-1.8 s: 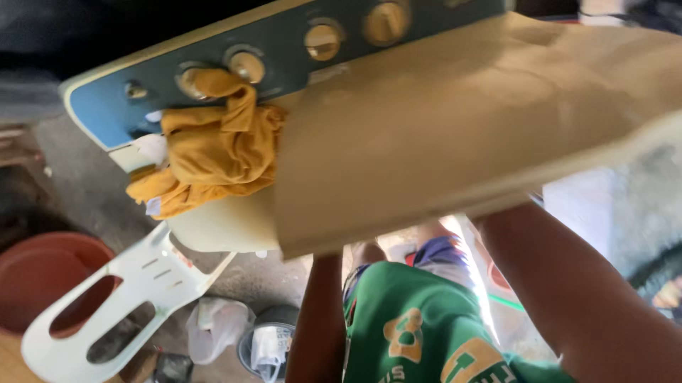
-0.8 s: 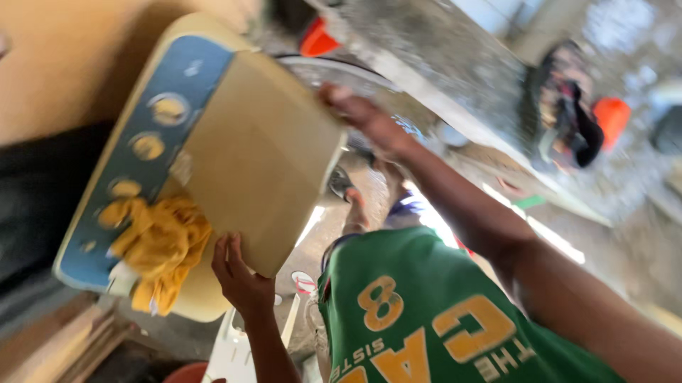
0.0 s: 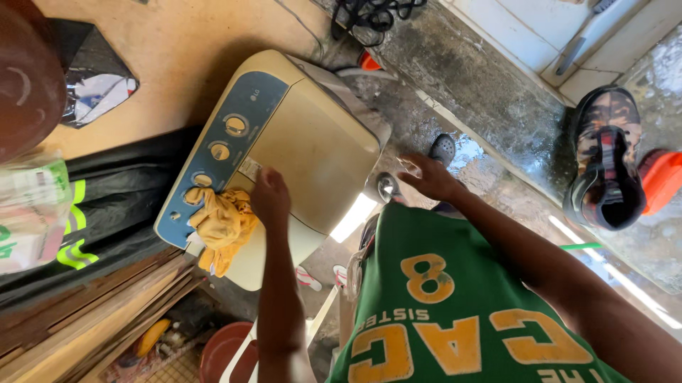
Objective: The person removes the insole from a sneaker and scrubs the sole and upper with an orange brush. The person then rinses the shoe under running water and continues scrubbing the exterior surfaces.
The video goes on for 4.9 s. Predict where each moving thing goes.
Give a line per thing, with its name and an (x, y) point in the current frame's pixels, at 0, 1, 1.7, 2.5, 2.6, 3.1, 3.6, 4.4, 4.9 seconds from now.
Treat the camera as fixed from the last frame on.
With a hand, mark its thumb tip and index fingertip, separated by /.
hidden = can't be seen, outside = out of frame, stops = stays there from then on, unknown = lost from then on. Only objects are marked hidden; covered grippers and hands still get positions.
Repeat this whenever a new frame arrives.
camouflage sneaker: (607, 157) (607, 157) (602, 151) (547, 100) (540, 104) (538, 99) (526, 98) (544, 77) (568, 62)
left hand: (273, 167)/(270, 167) (329, 119)/(318, 115) (421, 111)/(410, 103) (543, 156)/(556, 116) (527, 134)/(529, 109) (534, 79)/(525, 63) (495, 113)/(500, 110) (479, 93)/(521, 77) (487, 89)/(535, 56)
right hand: (398, 177)/(399, 156) (613, 229)/(636, 223) (615, 202)/(610, 201) (558, 160)/(568, 155) (557, 157)/(567, 152) (558, 147)/(561, 140) (531, 147)/(556, 128) (538, 204)/(595, 133) (553, 184)/(619, 109)

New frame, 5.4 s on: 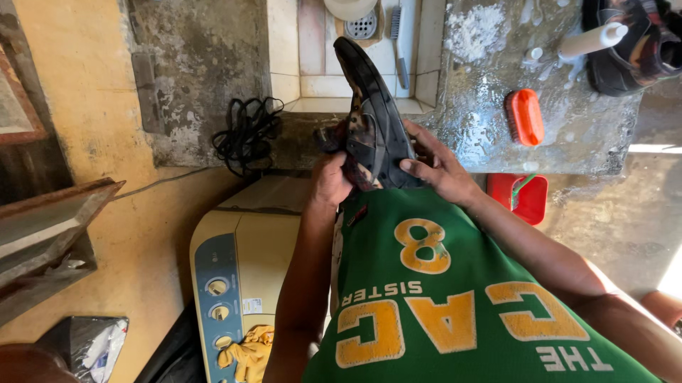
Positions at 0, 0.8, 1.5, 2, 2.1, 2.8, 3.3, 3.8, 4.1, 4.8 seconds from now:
camouflage sneaker: (373, 122) (383, 77) (375, 70) (371, 90) (370, 97) (411, 80) (398, 79) (394, 87) (386, 89) (361, 74)
left hand: (347, 149)/(356, 129) (372, 110)/(372, 84) (362, 98)/(367, 85) (364, 104)/(368, 94) (362, 107)/(365, 98) (383, 110)/(385, 109) (376, 101)/(386, 93) (374, 118)/(374, 109) (377, 136)/(368, 116) (321, 116)/(331, 119)
right hand: (406, 164)/(403, 123) (411, 135)/(406, 88) (401, 117)/(405, 77) (407, 117)/(400, 89) (408, 120)/(398, 96) (428, 57)/(429, 35) (426, 59)/(424, 38) (414, 84)/(397, 70) (399, 88)/(382, 93) (371, 85)/(365, 74)

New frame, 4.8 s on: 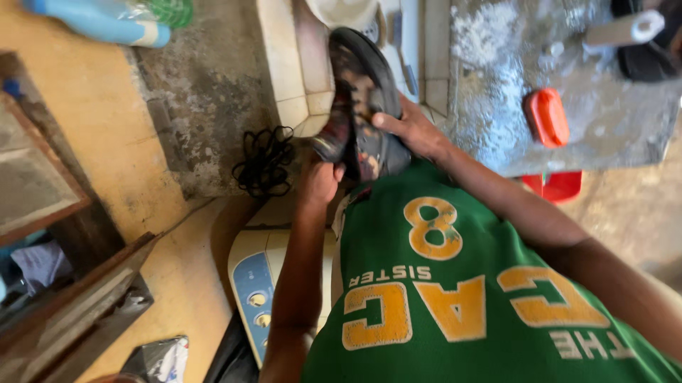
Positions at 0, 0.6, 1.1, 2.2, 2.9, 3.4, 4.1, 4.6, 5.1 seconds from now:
camouflage sneaker: (364, 106) (445, 68) (436, 85) (305, 124) (309, 127) (304, 119) stops
camouflage sneaker: (650, 40) (650, 40) (650, 40) (650, 40) (667, 8) (558, 18) (407, 94) (406, 79) (407, 51)
black insole: hidden (272, 154) (211, 107) stops
left hand: (330, 143)/(340, 143) (270, 171)/(263, 174) (288, 130)/(294, 133) (275, 155)/(280, 151) (289, 158)/(279, 154) (504, 115)/(489, 66) (403, 80)/(401, 66) (426, 59)/(421, 41) (413, 74)/(401, 75)
right hand: (376, 117)/(370, 97) (458, 68)/(446, 62) (480, 72)/(439, 73) outside outside (613, 87)/(619, 60) (494, 67)/(448, 70) (449, 59)/(412, 81) (447, 58)/(414, 68)

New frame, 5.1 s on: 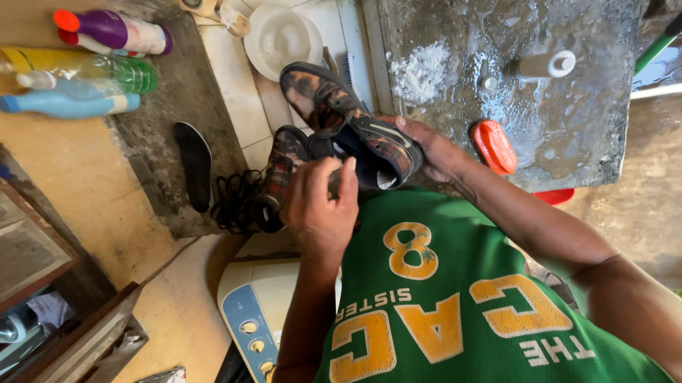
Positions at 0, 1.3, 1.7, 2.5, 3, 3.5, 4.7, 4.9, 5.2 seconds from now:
camouflage sneaker: (350, 126) (348, 122) (349, 133) (276, 177) (274, 169) (294, 161) (314, 142) (312, 149) (317, 152)
left hand: (349, 159)/(336, 163) (362, 162)/(350, 148) (358, 170)/(353, 167) (316, 205)/(313, 206) (321, 198)/(318, 201) (335, 186)/(330, 188) (345, 192)/(335, 184) (348, 191)/(339, 187) (343, 189)/(335, 181)
right hand: (398, 117)/(372, 123) (386, 116)/(373, 103) (388, 127)/(379, 112) (303, 152)/(297, 143) (303, 146)/(300, 137) (322, 150)/(317, 143) (367, 140)/(348, 127) (355, 146)/(340, 136) (358, 145)/(344, 138)

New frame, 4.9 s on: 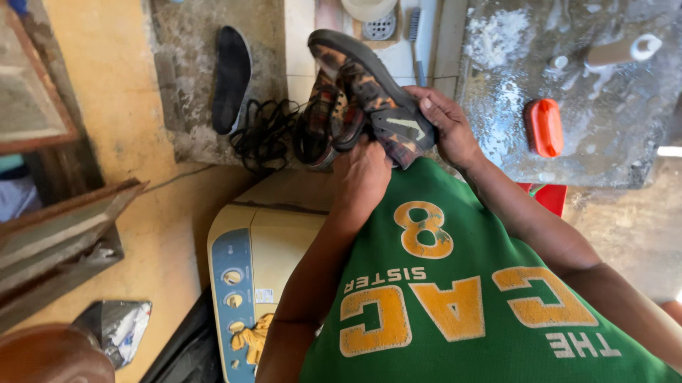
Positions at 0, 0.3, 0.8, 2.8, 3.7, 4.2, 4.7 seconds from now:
camouflage sneaker: (373, 98) (376, 104) (392, 81) (340, 106) (441, 109) (484, 113) (445, 113)
bundle of black shoelaces: (264, 134) (264, 134) (264, 134) (264, 134) (264, 134) (265, 123) (245, 128)
left hand: (389, 156)/(380, 150) (385, 153)/(377, 144) (367, 150)/(371, 146) unknown
right hand: (423, 102)/(404, 92) (421, 106)/(402, 100) (438, 94)/(412, 90) (393, 114)/(368, 113) (461, 144)/(446, 119) (515, 136)/(487, 129) (465, 148)/(462, 113)

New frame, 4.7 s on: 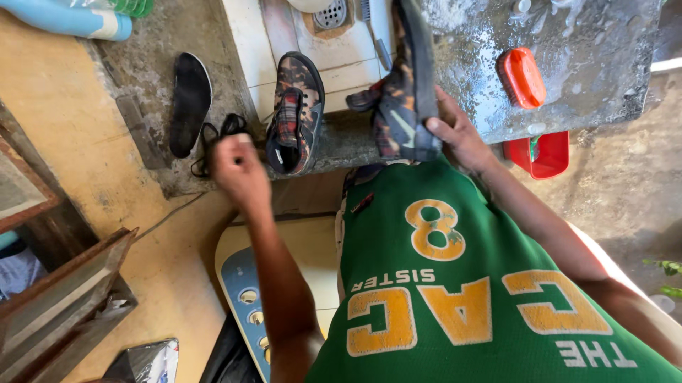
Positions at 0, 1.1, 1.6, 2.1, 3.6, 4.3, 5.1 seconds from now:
camouflage sneaker: (295, 113) (295, 113) (295, 113) (295, 113) (287, 67) (198, 68) (198, 68)
camouflage sneaker: (405, 90) (351, 135) (344, 138) (359, 121) (361, 112) (363, 111) (346, 120)
orange scrub brush: (521, 78) (452, 29) (400, 9) outside (348, 105) (352, 101) (422, 15)
left hand: (247, 138)/(243, 138) (312, 153)/(320, 135) (316, 169)/(307, 156) (316, 140)/(328, 131) (299, 119)/(271, 86) (350, 165)/(313, 124) (347, 165)/(312, 135)
right hand: (431, 122)/(423, 85) (448, 38)/(461, 20) unknown

